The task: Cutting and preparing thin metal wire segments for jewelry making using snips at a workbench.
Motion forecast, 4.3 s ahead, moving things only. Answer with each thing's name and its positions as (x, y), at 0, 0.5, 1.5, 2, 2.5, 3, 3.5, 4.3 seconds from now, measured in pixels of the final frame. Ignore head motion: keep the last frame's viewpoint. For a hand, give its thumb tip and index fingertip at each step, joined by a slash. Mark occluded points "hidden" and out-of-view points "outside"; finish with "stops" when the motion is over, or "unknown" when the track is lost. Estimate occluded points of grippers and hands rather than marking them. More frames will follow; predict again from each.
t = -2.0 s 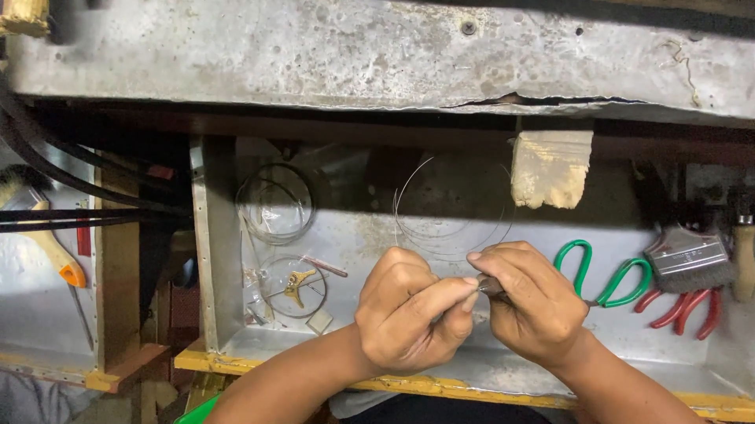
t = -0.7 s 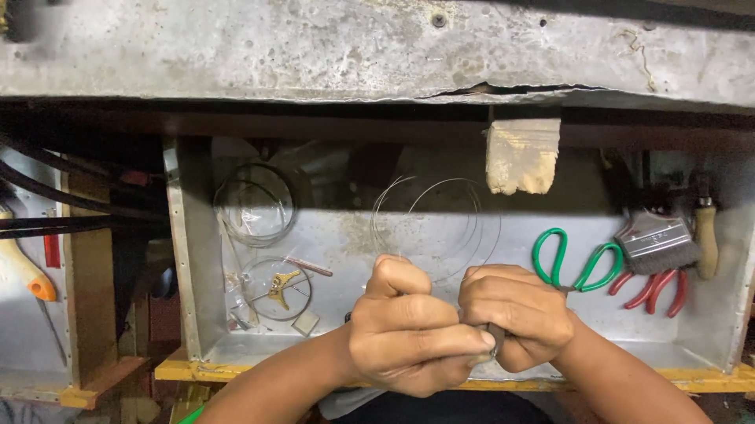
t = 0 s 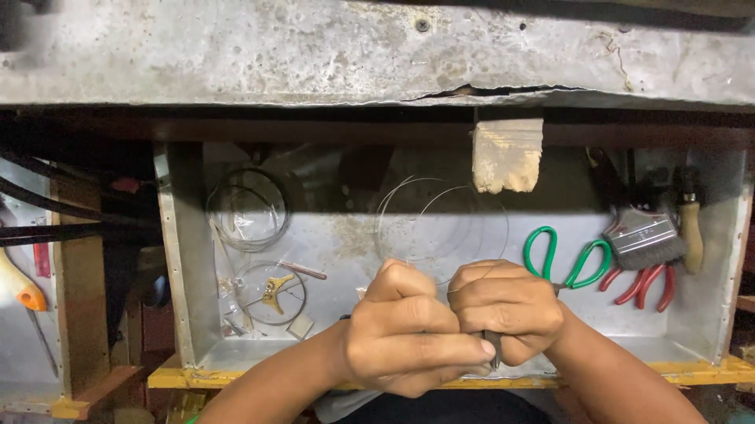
thin silver wire coil: (441, 230) (439, 234) (420, 224) (414, 227) (413, 233) (409, 233) (409, 231) (411, 238)
red-handled pliers: (492, 342) (488, 342) (476, 300) (474, 303) (478, 307) (478, 312) (478, 310) (480, 319)
left hand: (477, 354)/(486, 346) (478, 356)/(481, 349) (464, 336)/(465, 320) (464, 336)/(464, 325) (466, 337)/(466, 325) (464, 340)/(470, 328) (465, 340)/(469, 326) (458, 351)/(471, 340)
right hand: (482, 339)/(460, 328) (474, 323)/(453, 337) (460, 289)/(449, 275) (460, 288)/(448, 278) (472, 312)/(453, 289) (467, 327)/(450, 288) (470, 297)/(453, 283) (467, 301)/(453, 294)

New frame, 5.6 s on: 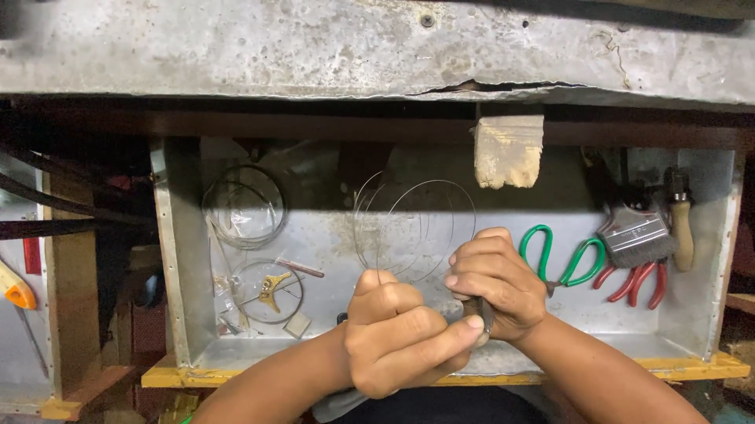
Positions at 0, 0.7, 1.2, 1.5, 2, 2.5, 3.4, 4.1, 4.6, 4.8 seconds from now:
thin silver wire coil: (414, 231) (411, 228) (407, 229) (408, 224) (413, 227) (412, 228) (414, 218) (424, 222) (427, 218) (439, 210)
red-handled pliers: (478, 307) (488, 332) (491, 328) (486, 311) (474, 300) (473, 301) (478, 310) (482, 324) (484, 316) (476, 309)
left hand: (471, 329)/(472, 321) (468, 339)/(485, 341) (476, 337)/(490, 333) (471, 334)/(486, 321) (470, 321)/(472, 316) (473, 315)/(474, 313) (469, 320)/(481, 318) (456, 325)/(480, 326) (463, 331)/(479, 323) (469, 326)/(479, 319)
right hand: (461, 294)/(450, 282) (471, 324)/(459, 323) (476, 326)/(458, 321) (474, 331)/(449, 298) (471, 320)/(451, 276) (460, 302)/(449, 275) (466, 329)/(446, 298) (462, 320)/(451, 326) (461, 315)/(452, 316) (459, 325)/(442, 291)

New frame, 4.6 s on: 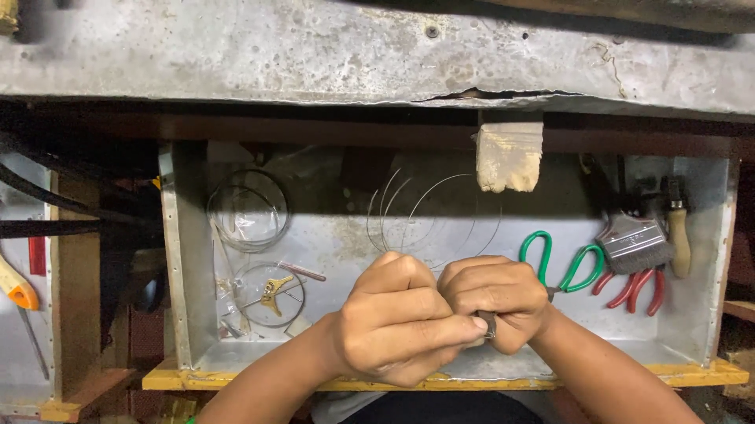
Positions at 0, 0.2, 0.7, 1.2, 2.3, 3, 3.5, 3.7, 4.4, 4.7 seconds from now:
thin silver wire coil: (432, 221) (443, 214) (432, 208) (434, 210) (434, 215) (425, 219) (437, 221) (445, 220) (395, 215) (394, 217)
red-handled pliers: (487, 319) (479, 311) (472, 300) (473, 297) (470, 298) (478, 314) (487, 312) (517, 275) (576, 201) (574, 208)
green-handled snips: (559, 266) (559, 266) (559, 266) (559, 266) (559, 266) (559, 266) (559, 266) (559, 266) (559, 266) (540, 270)
left hand: (467, 332)/(482, 324) (472, 327)/(482, 320) (463, 313)/(472, 311) (463, 309)/(472, 309) (461, 304)/(471, 310) (460, 325)/(478, 317) (469, 321)/(485, 311) (463, 322)/(485, 312) (429, 251)/(436, 245) (428, 246)/(433, 238)
right hand: (464, 317)/(454, 319) (463, 328)/(445, 294) (455, 294)/(447, 278) (462, 304)/(449, 276) (462, 311)/(445, 281) (464, 308)/(453, 313) (468, 294)/(454, 311) (469, 297)/(451, 309) (568, 219)/(577, 208) (578, 283)/(532, 269)

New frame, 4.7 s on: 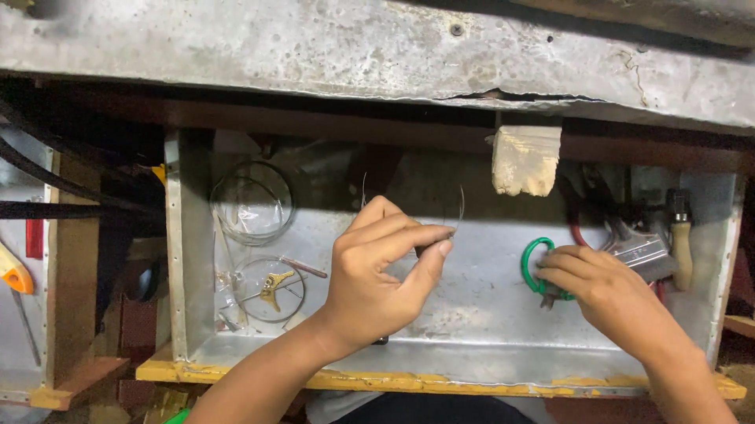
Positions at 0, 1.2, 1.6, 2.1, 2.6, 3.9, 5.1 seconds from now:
thin silver wire coil: (413, 212) (431, 203) (439, 207) (441, 208) (444, 211) (452, 218) (439, 193)
green-handled snips: (550, 273) (522, 289) (507, 289) (507, 290) (507, 292) (500, 301) (530, 226)
left hand: (446, 242)/(451, 234) (461, 243)/(469, 239) (463, 249)/(472, 246) (465, 253)/(471, 249) (463, 255)/(470, 252) (478, 257)/(481, 265) (464, 235)/(465, 227)
right hand: (584, 288)/(538, 273) (462, 289)/(481, 293) (450, 289)/(491, 297) (450, 289)/(488, 296) (449, 290)/(485, 301) (468, 283)/(498, 302) (600, 219)/(605, 226)

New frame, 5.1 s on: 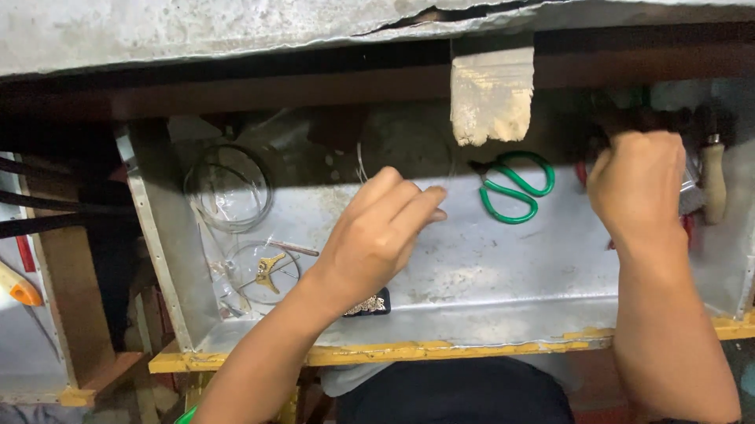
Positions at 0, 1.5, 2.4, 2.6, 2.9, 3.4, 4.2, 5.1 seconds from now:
thin silver wire coil: (406, 159) (417, 179) (425, 180) (431, 187) (440, 196) (433, 191) (430, 177) (421, 187)
red-handled pliers: (593, 147) (480, 232) (487, 248) (493, 264) (497, 299) (499, 293) (496, 276) (487, 284)
left hand: (440, 202)/(439, 193) (455, 247)/(460, 231) (459, 266)/(467, 252) (469, 280)/(476, 268) (479, 308)/(489, 299) (478, 305)/(483, 299) (482, 297)/(480, 287) (479, 307)/(478, 294)
right hand: (613, 158)/(621, 165) (465, 230)/(459, 206) (472, 248)/(463, 228) (479, 258)/(465, 251) (480, 286)/(476, 305) (482, 275)/(464, 277) (474, 258)/(474, 243) (471, 275)/(466, 258)

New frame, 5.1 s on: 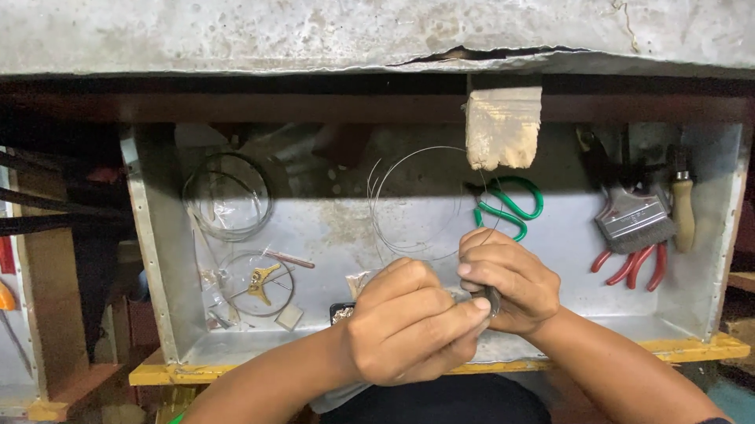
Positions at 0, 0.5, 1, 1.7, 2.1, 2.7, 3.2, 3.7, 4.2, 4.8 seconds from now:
thin silver wire coil: (429, 203) (428, 219) (434, 216) (430, 202) (421, 206) (423, 205) (416, 214) (425, 206) (426, 197) (425, 198)
red-handled pliers: (488, 296) (497, 318) (498, 314) (484, 293) (478, 294) (481, 301) (485, 312) (484, 301) (487, 289) (486, 287)
left hand: (481, 317)/(480, 305) (478, 334)/(487, 321) (480, 321)/(488, 314) (482, 313)/(479, 305) (469, 308)/(481, 305) (454, 304)/(470, 303) (459, 317)/(476, 318) (459, 308)/(473, 303) (477, 311)/(481, 299) (473, 310)/(479, 296)
right hand: (467, 288)/(462, 272) (472, 296)/(472, 317) (475, 305)/(461, 309) (467, 282)/(459, 267) (457, 290)/(450, 275) (461, 292)/(447, 294) (467, 289)/(450, 307) (461, 289)/(447, 288) (465, 275)/(458, 262) (466, 282)/(460, 263)

